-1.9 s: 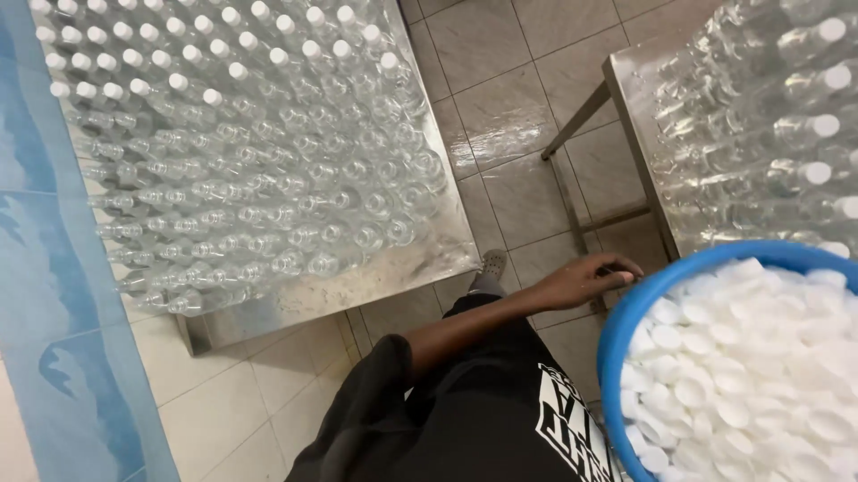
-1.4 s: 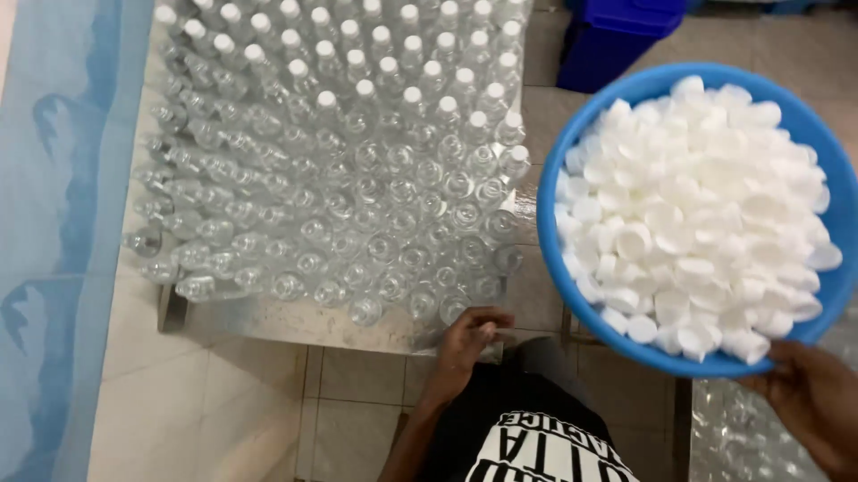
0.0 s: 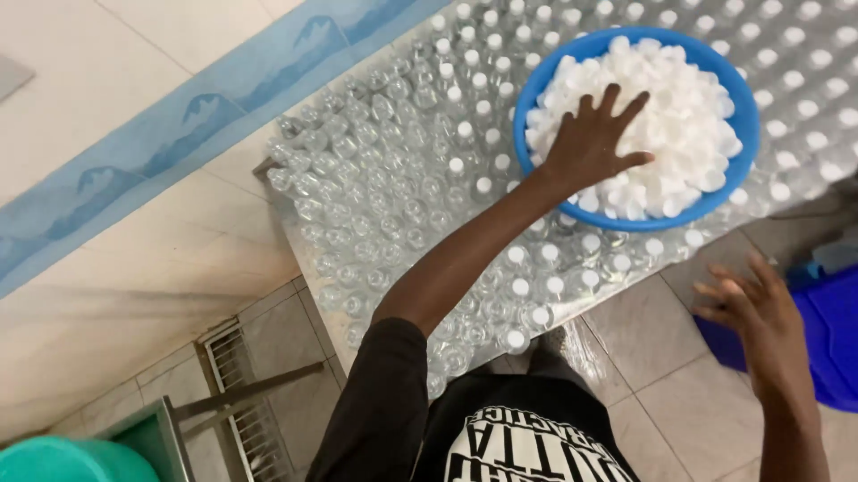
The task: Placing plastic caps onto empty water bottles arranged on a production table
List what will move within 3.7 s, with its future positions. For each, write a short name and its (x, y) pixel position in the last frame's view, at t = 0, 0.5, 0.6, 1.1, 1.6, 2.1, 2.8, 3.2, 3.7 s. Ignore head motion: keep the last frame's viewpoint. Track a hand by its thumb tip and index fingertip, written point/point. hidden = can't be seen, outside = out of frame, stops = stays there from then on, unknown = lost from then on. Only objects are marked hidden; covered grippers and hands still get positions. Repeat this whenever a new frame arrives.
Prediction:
handful of white caps: hidden hidden hidden (594, 86) (552, 253) (428, 340) (409, 318) (419, 263) (428, 255)
white bottle cap: hidden hidden hidden hidden hidden (434, 235) (439, 119) (443, 118) (403, 126)
white bottle cap: hidden hidden hidden hidden hidden hidden hidden (444, 258) (454, 239)
left hand: (650, 153)/(644, 89) (630, 130)/(641, 103) (627, 122)/(634, 104) (616, 63)/(618, 65) (536, 216)/(546, 215) (400, 312)/(426, 306) (397, 299)/(409, 287) (404, 242)/(422, 228) (414, 231)/(427, 219)
right hand: (729, 283)/(750, 252) (774, 205)/(772, 191) (780, 162)/(778, 149) (667, 131)/(663, 108) (560, 246)/(555, 220) (447, 239)/(433, 217) (440, 119)/(439, 121) (443, 118)/(442, 120) (427, 212)/(414, 201)

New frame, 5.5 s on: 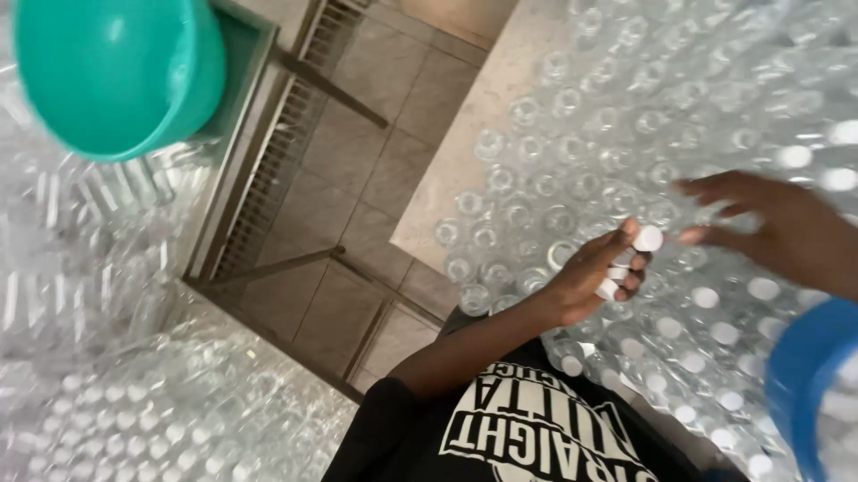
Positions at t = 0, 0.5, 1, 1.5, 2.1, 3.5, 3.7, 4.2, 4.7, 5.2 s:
handful of white caps: (619, 272) (609, 281) (610, 262) (677, 249) (676, 240) (674, 246) (691, 257) hidden hidden hidden
white bottle cap: (648, 238) outside outside outside hidden outside stops
white bottle cap: hidden hidden (622, 237) (713, 219) outside outside stops
white bottle cap: hidden hidden hidden hidden hidden (772, 223) (800, 236) outside outside outside
white bottle cap: hidden hidden hidden hidden hidden hidden hidden (626, 262) (592, 264) (623, 256)
left hand: (631, 226)/(662, 241) (633, 259)/(652, 239) (614, 223)/(642, 225) (711, 219)/(707, 224) (718, 191)/(726, 195) (710, 229)/(705, 202) (739, 251)/(725, 208) (629, 183)/(670, 224) (589, 258)/(597, 236) (632, 246)/(630, 234)
right hand: (690, 229)/(683, 180) outside outside outside (855, 107)/(841, 76) (734, 242)/(724, 188) (714, 269)/(695, 231) outside outside outside

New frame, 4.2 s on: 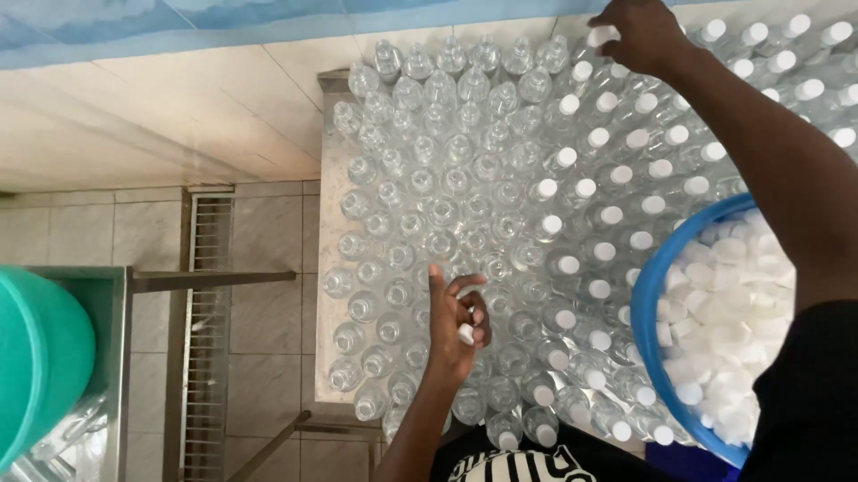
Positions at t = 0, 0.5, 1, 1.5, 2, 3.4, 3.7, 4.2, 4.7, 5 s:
handful of white caps: hidden hidden hidden hidden hidden hidden hidden hidden (772, 299) (795, 315)
white bottle cap: (466, 333) (455, 342) (467, 326) (489, 293) (525, 147) (536, 155) stops
left hand: (432, 271)/(485, 283) (449, 339)/(447, 316) (467, 316)/(466, 303) (459, 293)/(482, 275) (374, 371)/(399, 351) (542, 420)/(560, 402) (750, 391)/(774, 330) (761, 349)/(779, 303) (813, 315)/(790, 286) (856, 303)/(826, 271)
right hand: (594, 54)/(585, 27) (587, 29)/(586, 32) (588, 34)/(585, 25) (489, 308)/(483, 279) (518, 148)/(523, 136) (703, 287)/(694, 224) outside outside outside outside

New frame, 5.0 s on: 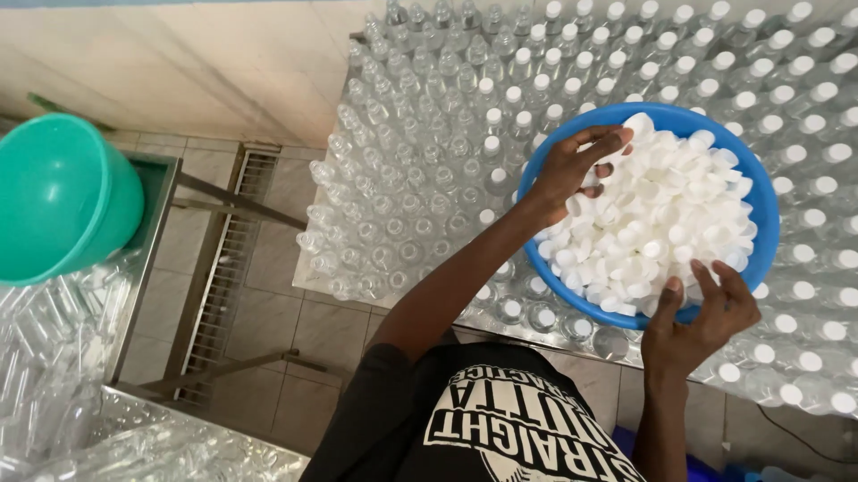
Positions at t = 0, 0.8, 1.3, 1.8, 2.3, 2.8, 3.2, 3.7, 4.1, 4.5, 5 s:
handful of white caps: (599, 166) (341, 241) (281, 262) (292, 252) (363, 269) (359, 254) (348, 241) (390, 247) (405, 256) (384, 253) (382, 255)
white bottle cap: hidden (388, 255) (465, 200) stops
white bottle cap: hidden (334, 216) (269, 244) (284, 235) (359, 244) (468, 171) (471, 172) (460, 167) stops
white bottle cap: hidden hidden hidden hidden hidden hidden (354, 229) (399, 233) (414, 234) (448, 228) (458, 230)
left hand: (623, 141)/(628, 137) (333, 226)/(346, 226) (273, 248)/(281, 238) (286, 239)/(298, 229) (368, 248)/(384, 246) (358, 230)/(377, 232) (346, 220)/(357, 227) (390, 225)/(401, 232) (410, 230)/(414, 241) (387, 237)/(402, 231) (385, 243)/(405, 236)
right hand: (679, 280)/(694, 266) (382, 265)/(386, 247) (452, 201)/(465, 189) (462, 196)/(466, 192) (341, 240)/(349, 221) (461, 169)/(468, 163) (466, 177)/(466, 166) (406, 220)/(410, 197) (407, 236)/(416, 225) (447, 226)/(451, 220) (455, 231)/(456, 226)

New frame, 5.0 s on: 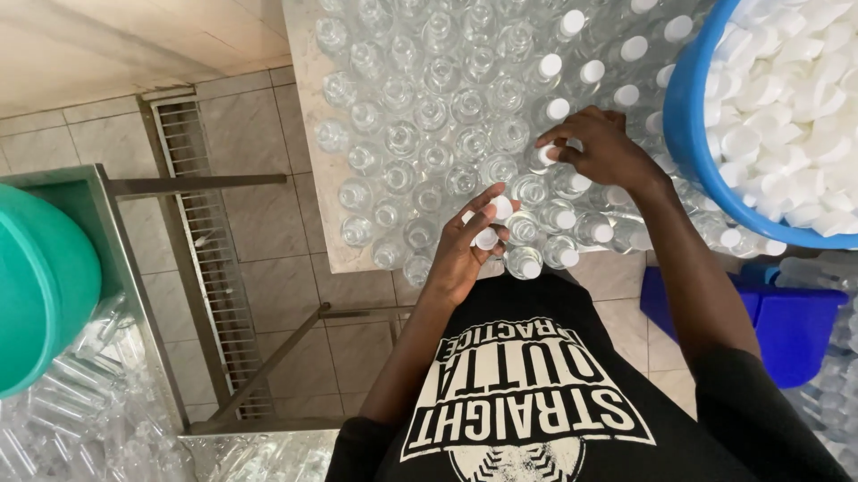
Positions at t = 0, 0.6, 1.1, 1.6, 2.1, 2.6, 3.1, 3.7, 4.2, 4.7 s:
handful of white caps: (485, 226) (500, 234) (478, 238) (457, 236) (475, 249) (437, 245) (445, 264) (461, 271) hidden hidden
white bottle cap: (500, 208) (527, 226) (535, 196) stops
white bottle cap: hidden hidden hidden hidden (499, 231) (527, 235) (524, 229) (521, 233) hidden hidden
white bottle cap: hidden hidden hidden hidden hidden hidden hidden (486, 265) (484, 252) (488, 245)
left hand: (493, 213)/(500, 190) (530, 223)/(521, 214) (489, 209)/(490, 225) (454, 215)/(466, 209) (493, 230)/(500, 221) (453, 228)/(464, 235) (446, 252)/(461, 225) (498, 271)/(483, 250) (443, 270)/(445, 236) (449, 262)/(433, 230)
right hand: (548, 158)/(542, 149) (539, 250)/(526, 216) (534, 207)/(532, 185) (532, 192)/(532, 181) (525, 230)/(522, 196) (530, 245)/(525, 222) (521, 234)/(523, 219) (482, 290)/(481, 257) (485, 262)/(478, 245) (482, 252)/(484, 238)

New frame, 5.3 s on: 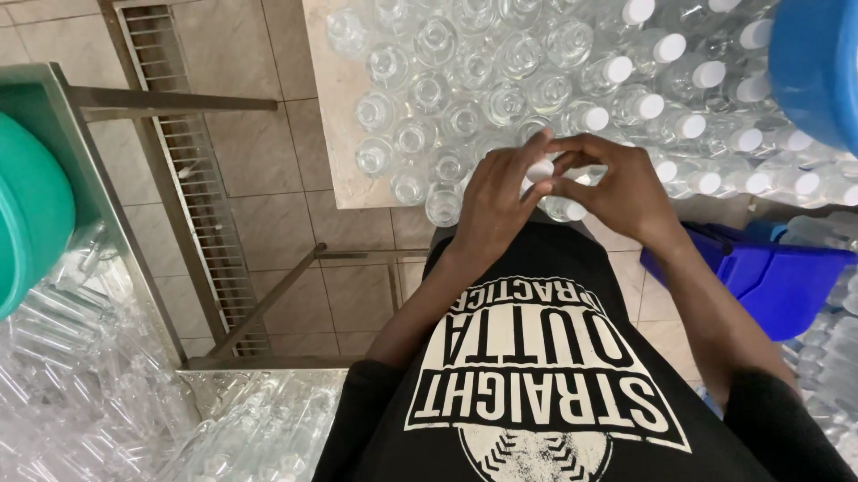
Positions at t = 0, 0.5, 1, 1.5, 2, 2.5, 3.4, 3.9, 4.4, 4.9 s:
handful of white caps: hidden hidden hidden hidden hidden outside (545, 95) (468, 127) (513, 139) (521, 154)
white bottle cap: (539, 170) (546, 141) (539, 133) hidden hidden hidden hidden hidden hidden hidden
white bottle cap: hidden hidden hidden hidden hidden hidden (567, 175) (586, 41) (582, 37) (586, 19)
white bottle cap: hidden hidden hidden hidden hidden hidden (542, 59) (472, 84) (528, 101) (550, 104)
left hand: (558, 188)/(545, 135) (514, 174)/(494, 126) (520, 166)/(518, 126) outside outside outside (545, 66)/(562, 93) (463, 101)/(470, 105) (515, 117)/(522, 113) (528, 118)/(544, 111)
right hand: (548, 186)/(548, 145) (550, 143)/(546, 130) (532, 144)/(536, 132) (612, 198)/(612, 163) outside outside (569, 182)/(578, 142) (569, 60)/(577, 26) (583, 47)/(573, 33) (557, 87)/(548, 70)

